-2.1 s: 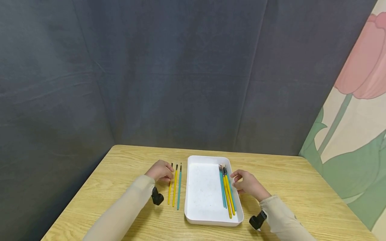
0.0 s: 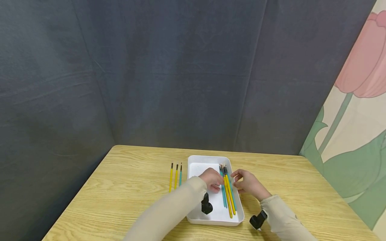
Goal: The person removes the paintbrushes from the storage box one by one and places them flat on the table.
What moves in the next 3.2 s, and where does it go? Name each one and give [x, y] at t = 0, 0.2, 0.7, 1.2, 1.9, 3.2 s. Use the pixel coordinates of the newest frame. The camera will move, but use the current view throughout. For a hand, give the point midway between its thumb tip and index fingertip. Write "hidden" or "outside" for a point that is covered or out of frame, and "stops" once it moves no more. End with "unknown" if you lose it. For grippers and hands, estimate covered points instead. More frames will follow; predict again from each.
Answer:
thin teal paintbrush: [223, 187] [223, 187] [222, 188] [222, 187] [221, 188] [220, 179]

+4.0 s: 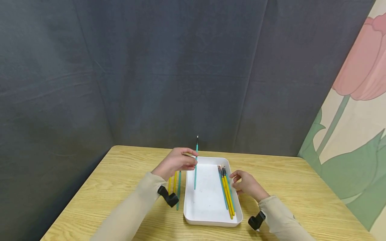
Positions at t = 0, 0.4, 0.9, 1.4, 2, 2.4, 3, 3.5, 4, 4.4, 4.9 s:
thin teal paintbrush: hidden [179, 161] [167, 166] [165, 173] [165, 178] stops

